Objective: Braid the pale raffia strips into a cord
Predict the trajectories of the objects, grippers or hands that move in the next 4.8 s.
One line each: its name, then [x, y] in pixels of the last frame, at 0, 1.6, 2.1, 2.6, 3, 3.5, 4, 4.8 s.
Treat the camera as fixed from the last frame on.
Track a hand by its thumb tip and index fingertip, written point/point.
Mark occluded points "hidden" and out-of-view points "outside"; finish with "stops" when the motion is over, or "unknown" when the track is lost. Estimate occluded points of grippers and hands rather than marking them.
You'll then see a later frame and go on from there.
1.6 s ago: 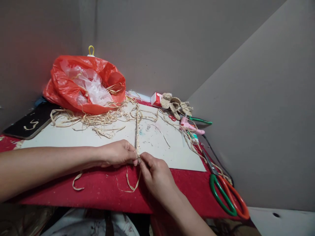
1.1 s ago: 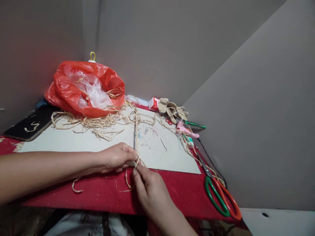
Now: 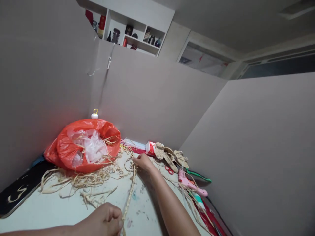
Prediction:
braided pale raffia cord: [133, 180] [147, 175] [148, 185] [161, 183] [151, 162] [132, 159] [167, 173] [149, 154]
right hand: [134, 156]/[135, 154] [190, 192]/[192, 188] [227, 168]/[232, 173] [261, 116]/[268, 117] [183, 161]/[192, 167] [130, 158]/[129, 149] [144, 147]/[143, 143] [124, 188]/[122, 186]

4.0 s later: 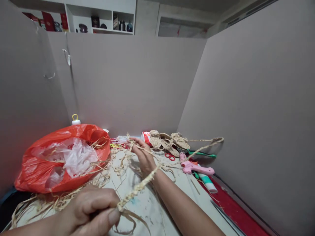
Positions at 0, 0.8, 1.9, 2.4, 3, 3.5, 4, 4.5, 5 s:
braided pale raffia cord: [155, 169] [127, 154] [125, 172] [127, 154] [127, 153] [133, 140] [135, 133] [134, 134] [132, 136]
left hand: [120, 213]/[118, 229] [107, 175]/[110, 189] [103, 172]/[102, 180] [86, 146]/[84, 150] [59, 152]/[55, 156] [109, 130]/[109, 136] [115, 131]/[113, 135] [131, 142]/[136, 146] [132, 144]/[134, 145]
right hand: [129, 145]/[128, 139] [104, 205]/[104, 203] unknown

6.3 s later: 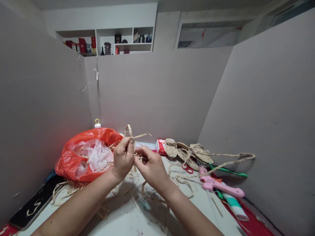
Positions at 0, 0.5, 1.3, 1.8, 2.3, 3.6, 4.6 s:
braided pale raffia cord: [134, 151] [130, 151] [132, 153] [136, 155] [136, 150] [190, 137] [195, 152]
left hand: [133, 142]/[134, 148] [129, 136]/[130, 142] [132, 138]/[133, 143] [136, 137]/[136, 142] [132, 136]/[132, 142] [137, 140]/[134, 146] [146, 172]/[144, 176]
right hand: [135, 156]/[133, 155] [133, 161]/[130, 168] [134, 160]/[132, 159] [137, 161]/[139, 164] [139, 152]/[138, 159] [249, 142]/[245, 144] unknown

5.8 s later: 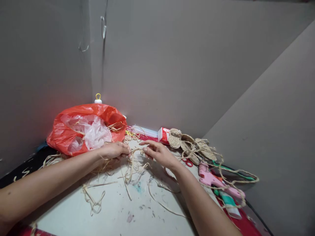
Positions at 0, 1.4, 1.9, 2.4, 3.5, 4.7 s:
braided pale raffia cord: [143, 150] [136, 167] [136, 175] [138, 159] [135, 150] [135, 149]
left hand: [135, 154]/[129, 156] [132, 160]/[129, 161] [133, 163]/[130, 167] [140, 161]/[139, 170] [130, 148]/[131, 154] [130, 160]/[134, 162]
right hand: [143, 148]/[140, 148] [144, 167]/[145, 170] [138, 178]/[143, 178] [140, 159]/[144, 168] [140, 153]/[136, 157] [134, 153]/[133, 150]

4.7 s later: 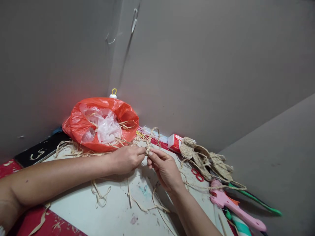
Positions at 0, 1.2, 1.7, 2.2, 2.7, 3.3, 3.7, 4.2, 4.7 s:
braided pale raffia cord: [148, 149] [149, 153] [148, 153] [148, 154] [148, 153] [147, 159] [152, 155] [167, 181] [154, 155]
left hand: [142, 160]/[144, 163] [142, 163]/[146, 165] [142, 162]/[143, 163] [143, 165]/[143, 166] [147, 165]/[146, 169] [143, 164]/[143, 170] [143, 165]/[141, 169] [149, 174]/[147, 175] [147, 163]/[144, 169]
right hand: [148, 153]/[146, 150] [149, 157]/[148, 151] [148, 154]/[150, 156] [151, 155]/[148, 154] [148, 153]/[149, 151] [147, 156]/[146, 153] [155, 156]/[156, 156] [154, 161]/[155, 163] [158, 151]/[161, 155]

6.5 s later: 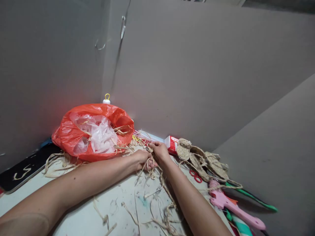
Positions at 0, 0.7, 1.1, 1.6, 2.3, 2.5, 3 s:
braided pale raffia cord: [160, 172] [162, 181] [161, 190] [177, 191] [178, 198] [179, 196] [175, 186]
left hand: [153, 155]/[155, 159] [150, 157]/[149, 157] [147, 158]/[149, 158] [145, 155]/[146, 155] [148, 158]/[150, 157] [149, 158]/[153, 157] [150, 154]/[154, 156]
right hand: [148, 142]/[148, 142] [152, 147]/[152, 150] [146, 162]/[148, 168] [172, 171]/[170, 168] outside outside [150, 230]/[148, 226]

